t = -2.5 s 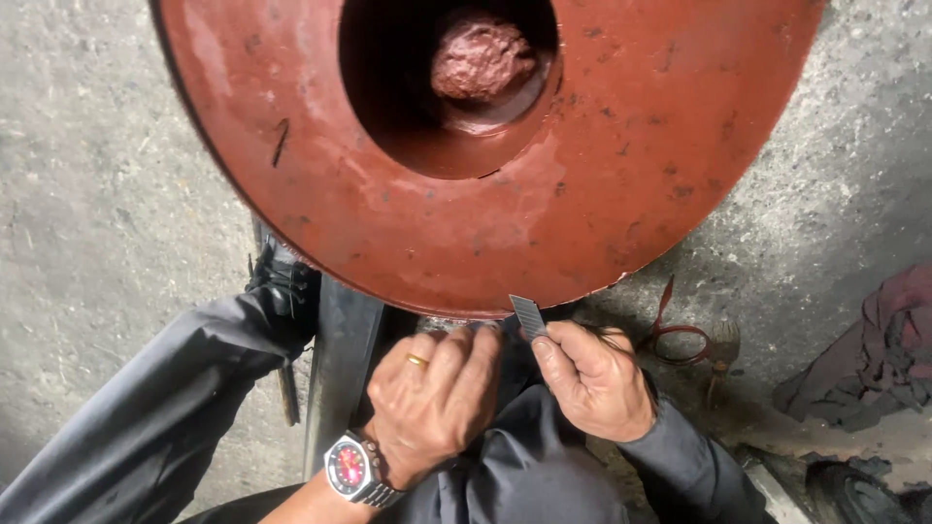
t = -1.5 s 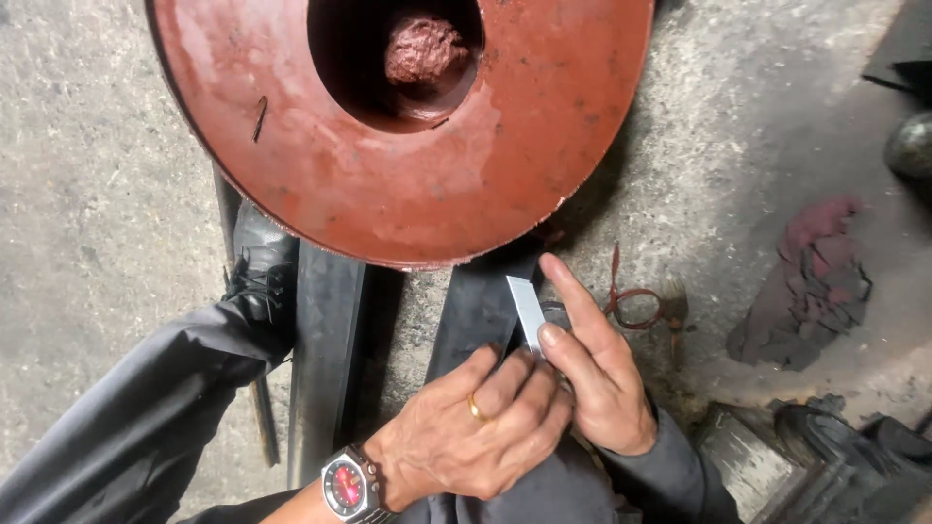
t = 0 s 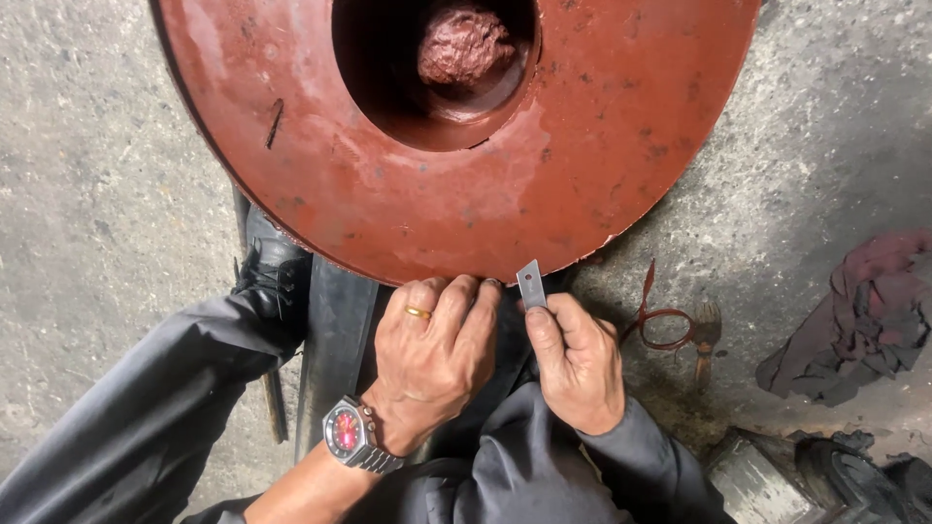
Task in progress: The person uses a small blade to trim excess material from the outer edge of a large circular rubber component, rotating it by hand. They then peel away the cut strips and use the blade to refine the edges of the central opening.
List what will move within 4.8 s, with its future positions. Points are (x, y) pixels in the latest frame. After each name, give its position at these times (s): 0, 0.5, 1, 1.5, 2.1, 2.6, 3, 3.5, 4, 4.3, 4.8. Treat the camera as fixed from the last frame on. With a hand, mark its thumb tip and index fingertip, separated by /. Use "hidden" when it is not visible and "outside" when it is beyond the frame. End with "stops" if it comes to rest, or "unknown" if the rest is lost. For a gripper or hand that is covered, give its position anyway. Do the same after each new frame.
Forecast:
thin steel cutter blade: (532, 288) (517, 296) (510, 288) (496, 271) (516, 279) (520, 287) (511, 290) (487, 263) (477, 255) (490, 248) (513, 240)
left hand: (483, 307)/(491, 273) (485, 308)/(489, 275) (490, 309)/(492, 274) (492, 317)/(498, 273) (489, 311)/(495, 270) (481, 311)/(490, 271) (482, 305)/(488, 274) (481, 314)/(481, 274) (482, 326)/(479, 287) (483, 331)/(479, 281) (474, 315)/(472, 279)
right hand: (534, 310)/(530, 308) (526, 317)/(524, 324) (520, 309)/(521, 321) (513, 297)/(504, 283) (523, 306)/(523, 298) (527, 316)/(535, 304) (520, 319)/(525, 312) (505, 306)/(501, 296) (474, 333)/(489, 290) (486, 322)/(502, 279) (513, 305)/(525, 275)

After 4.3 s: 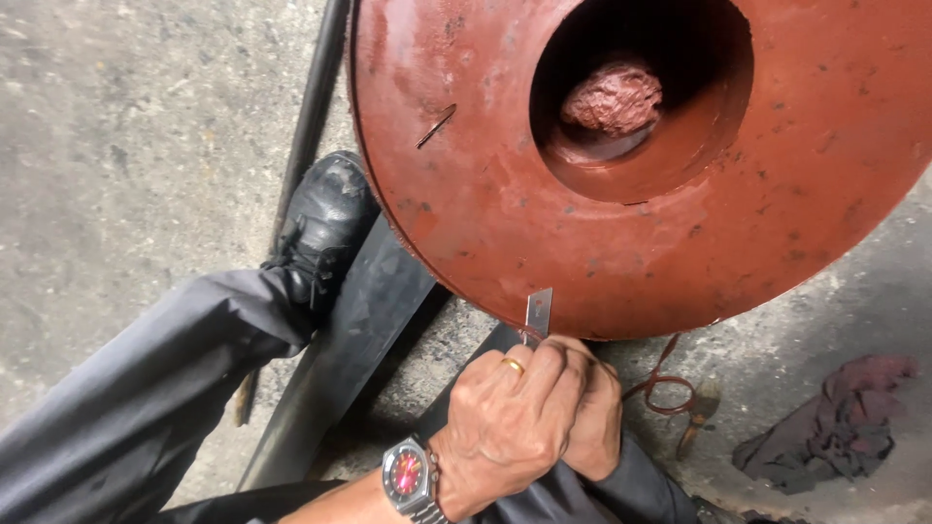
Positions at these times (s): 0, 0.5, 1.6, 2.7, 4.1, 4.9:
large red circular rubber component: (642, 96) (642, 96) (642, 96) (642, 96) (668, 54) (550, 117)
thin steel cutter blade: (537, 314) (555, 310) (544, 299) (515, 290) outside outside
long thin red rubber strip: hidden (545, 333) (535, 326) (532, 316) hidden hidden
left hand: (568, 394)/(577, 346) (564, 378)/(572, 344) (582, 414)/(585, 353) (589, 369)/(593, 344) outside (229, 105)/(261, 64)
right hand: (527, 386)/(547, 345) (551, 371)/(564, 343) (543, 337)/(539, 324) (551, 324)/(544, 338) outside outside

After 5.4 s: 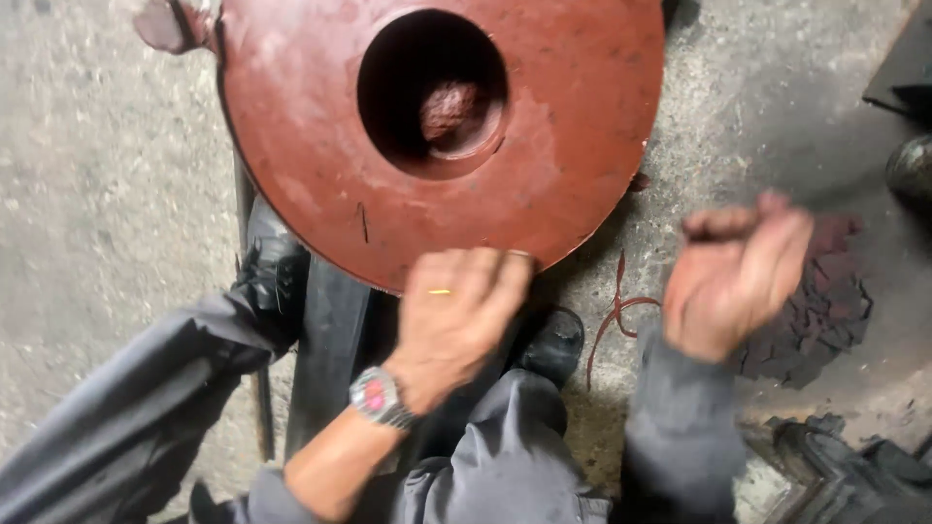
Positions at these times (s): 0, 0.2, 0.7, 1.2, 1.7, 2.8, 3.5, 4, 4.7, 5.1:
thin steel cutter blade: (794, 225) (786, 299) (602, 294) (548, 298) (506, 315) (491, 317) (475, 305) (439, 297) (415, 286) (425, 290)
long thin red rubber strip: hidden hidden hidden (516, 368) (558, 392) (597, 402) (597, 391) (597, 394) (590, 384) (588, 375)
left hand: (497, 294)/(508, 257) (515, 311)/(549, 270) (505, 324)/(523, 302) (489, 338)/(497, 317) (479, 352)/(489, 326) (467, 364)/(482, 347) (479, 367)/(474, 345) (478, 368)/(475, 345) (466, 371)/(477, 350) (467, 359)/(474, 342)
right hand: (806, 220)/(761, 205) (782, 315)/(741, 301) (604, 298)/(598, 313) (548, 318)/(548, 318) (521, 353)/(522, 334) (490, 371)/(502, 326) (487, 327)/(498, 333) (462, 299)/(467, 327) (450, 301)/(457, 327) (458, 297)/(463, 327)

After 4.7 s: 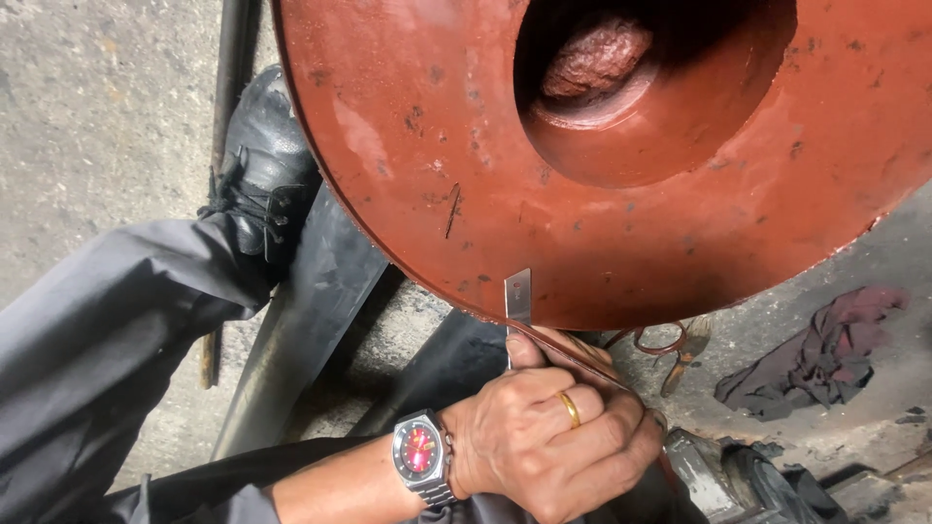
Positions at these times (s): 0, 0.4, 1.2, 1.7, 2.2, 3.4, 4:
large red circular rubber component: (652, 70) (652, 70) (652, 70) (652, 70) (592, 58) (506, 105) (506, 105)
thin steel cutter blade: (518, 303) (534, 310) (497, 280) (599, 329) hidden outside (668, 338)
long thin red rubber strip: (619, 384) (617, 374) (611, 351) (544, 298) (482, 250) (482, 250) (495, 299)
left hand: (620, 446)/(651, 419) (627, 430)/(654, 410) (638, 438)/(680, 419) (614, 295)/(573, 205) outside (469, 339)/(369, 257) (529, 406)/(559, 350)
right hand: (611, 341)/(588, 370) (618, 332)/(593, 368) (556, 301)/(571, 319) (602, 365)/(607, 351) (882, 320)/(846, 313) outside (707, 352)/(697, 341)

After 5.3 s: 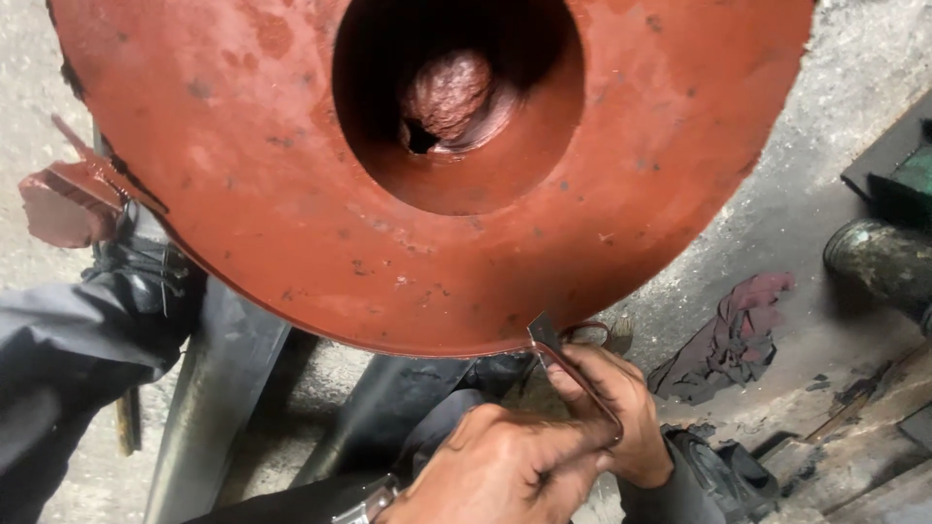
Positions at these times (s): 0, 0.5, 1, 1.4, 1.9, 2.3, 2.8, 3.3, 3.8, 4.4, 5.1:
thin steel cutter blade: (546, 335) (551, 340) (527, 336) (509, 334) (486, 319) (503, 322) (453, 310) (422, 286) (424, 294) (390, 278) (396, 282)
long thin red rubber strip: (594, 397) (613, 414) (602, 410) (595, 406) (595, 404) (579, 398) (577, 395) (566, 375) (561, 373) (558, 376) (552, 377)
left hand: (586, 473)/(614, 442) (579, 479)/(615, 447) (584, 486)/(612, 454) (576, 487)/(605, 476) (581, 485)/(615, 465) (565, 488)/(602, 463) (577, 490)/(603, 467) (579, 477)/(613, 456) (566, 478)/(599, 455) (585, 493)/(620, 464) (577, 487)/(619, 456)
right hand: (554, 377)/(560, 352) (559, 375)/(557, 361) (544, 374)/(534, 343) (528, 376)/(530, 348) (499, 360)/(504, 335) (516, 364)/(517, 340) (464, 338)/(465, 320) (424, 317)/(415, 306) (442, 332)/(434, 319) (387, 309)/(378, 291) (396, 315)/(386, 309)

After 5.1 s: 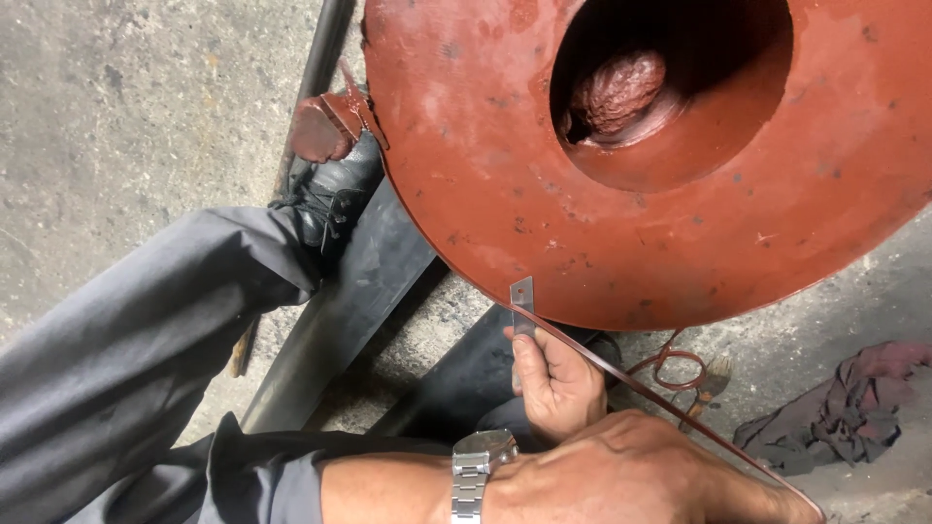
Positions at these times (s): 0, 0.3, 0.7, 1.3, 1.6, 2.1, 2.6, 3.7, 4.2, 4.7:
large red circular rubber component: (670, 82) (670, 82) (670, 82) (670, 82) (670, 82) (607, 142) (619, 145) (557, 152) stops
thin steel cutter blade: (523, 310) (499, 290) (496, 310) (832, 321) (885, 246) (831, 289) hidden (681, 354) (600, 351) (582, 345)
long thin red rubber strip: (692, 422) (682, 411) (690, 369) (692, 224) (692, 224) (692, 224) (692, 224) (716, 400) (772, 455) (744, 439)
left hand: outside/(796, 511) outside/(802, 523) (702, 474)/(710, 438) outside outside outside outside/(367, 8) (709, 472)/(738, 435) (692, 461)/(714, 449) (679, 447)/(693, 435)
right hand: (521, 341)/(510, 334) (494, 319)/(484, 307) (507, 314)/(497, 302) (867, 324)/(823, 300) (881, 264)/(839, 229) (838, 306)/(805, 260) outside/(911, 158) (678, 386)/(671, 371) (688, 380)/(675, 389) (678, 381)/(664, 405)

